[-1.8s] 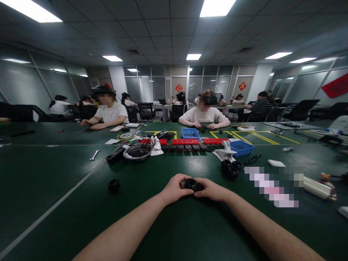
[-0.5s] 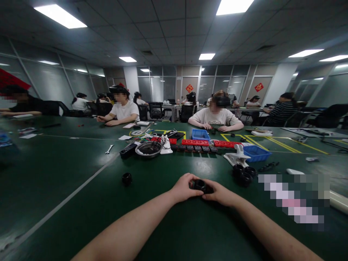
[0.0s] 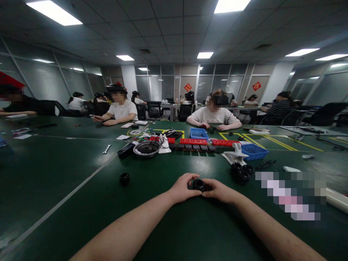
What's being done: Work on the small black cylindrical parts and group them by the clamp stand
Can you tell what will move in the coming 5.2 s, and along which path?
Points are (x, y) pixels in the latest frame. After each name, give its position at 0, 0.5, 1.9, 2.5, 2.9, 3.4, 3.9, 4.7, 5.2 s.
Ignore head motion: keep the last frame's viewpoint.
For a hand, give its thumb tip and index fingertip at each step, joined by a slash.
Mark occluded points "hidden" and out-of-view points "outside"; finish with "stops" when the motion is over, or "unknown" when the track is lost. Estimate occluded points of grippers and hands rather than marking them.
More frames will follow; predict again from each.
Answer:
right hand: (203, 195)/(197, 187) (197, 191)/(202, 187) (195, 193)/(201, 186) (202, 196)/(196, 187) (201, 196)/(201, 188) (196, 193)/(200, 183) (203, 195)/(197, 185) (195, 192)/(201, 187) (203, 194)/(197, 185)

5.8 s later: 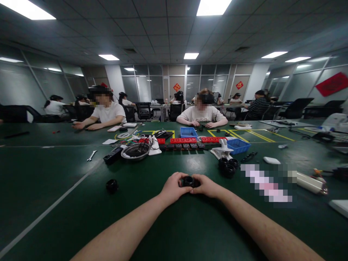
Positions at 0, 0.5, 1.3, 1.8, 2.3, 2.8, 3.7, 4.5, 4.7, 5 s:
right hand: (191, 192)/(192, 185) (185, 192)/(189, 180) (191, 194)/(190, 185) (186, 192)/(187, 175) (192, 192)/(186, 184) (187, 192)/(192, 183) (193, 192)/(185, 183) (186, 187)/(190, 180) (188, 192)/(186, 173) (191, 192)/(185, 182)

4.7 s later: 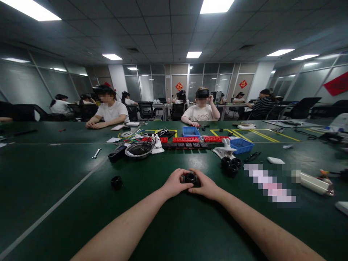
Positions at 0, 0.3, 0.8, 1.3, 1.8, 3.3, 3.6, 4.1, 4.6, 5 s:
right hand: (191, 190)/(189, 171) (194, 190)/(188, 180) (190, 187)/(194, 180) (194, 189)/(188, 178) (196, 191)/(190, 183) (195, 190)/(189, 181) (191, 189)/(194, 181) (194, 192)/(188, 179) (195, 191)/(190, 182) (190, 187)/(194, 181)

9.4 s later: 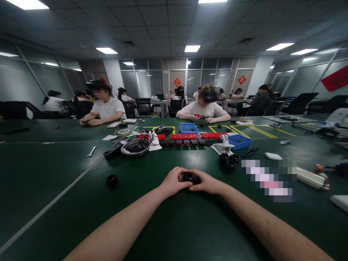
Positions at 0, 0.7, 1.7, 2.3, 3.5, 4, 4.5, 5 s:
right hand: (191, 190)/(186, 174) (191, 189)/(192, 181) (194, 189)/(187, 180) (187, 186)/(192, 179) (192, 190)/(191, 181) (186, 188)/(189, 177) (192, 187)/(186, 178) (192, 187)/(186, 179)

